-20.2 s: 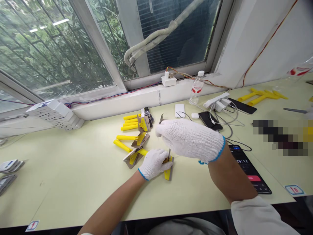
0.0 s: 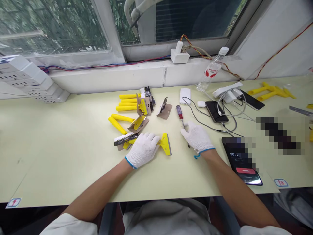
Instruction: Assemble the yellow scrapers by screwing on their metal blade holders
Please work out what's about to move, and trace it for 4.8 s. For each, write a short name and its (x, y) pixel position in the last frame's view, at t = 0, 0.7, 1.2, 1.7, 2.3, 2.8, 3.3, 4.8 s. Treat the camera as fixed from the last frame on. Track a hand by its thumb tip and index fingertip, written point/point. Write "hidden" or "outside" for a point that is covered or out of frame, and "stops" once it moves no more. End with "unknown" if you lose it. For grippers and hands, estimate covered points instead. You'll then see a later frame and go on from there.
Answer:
yellow scraper handle: (160, 142) (157, 134) (156, 134) (157, 135) (157, 135) (157, 135) (157, 136) (158, 141)
small yellow clamp plate: (166, 144) (165, 146) (170, 142) (176, 137) (176, 136) (169, 141) hidden (166, 132)
flat metal blade: (169, 144) (169, 145) (178, 138) (188, 131) (181, 136) (174, 141) hidden (189, 135)
left hand: (156, 144)/(159, 141) (149, 138)/(154, 133) (150, 137)/(153, 133) (151, 138)/(155, 134) (151, 138)/(155, 134) (151, 138)/(154, 135) (151, 138)/(155, 134) (154, 141)/(158, 145)
right hand: (180, 127)/(182, 127) (169, 155)/(163, 137) unknown

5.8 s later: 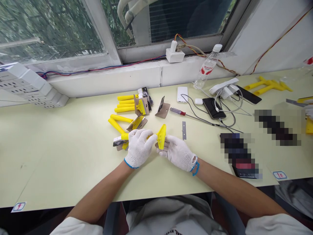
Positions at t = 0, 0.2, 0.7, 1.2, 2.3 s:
yellow scraper handle: (156, 138) (156, 139) (157, 139) (157, 140) (149, 129)
left hand: (150, 137)/(155, 138) (151, 137)/(156, 140) (152, 139)/(157, 141) (154, 140)/(158, 143) (140, 129)/(139, 126)
right hand: (165, 137)/(158, 140) (161, 143)/(156, 142) (164, 140)/(158, 145) (183, 123)/(177, 124) (173, 124)/(177, 118)

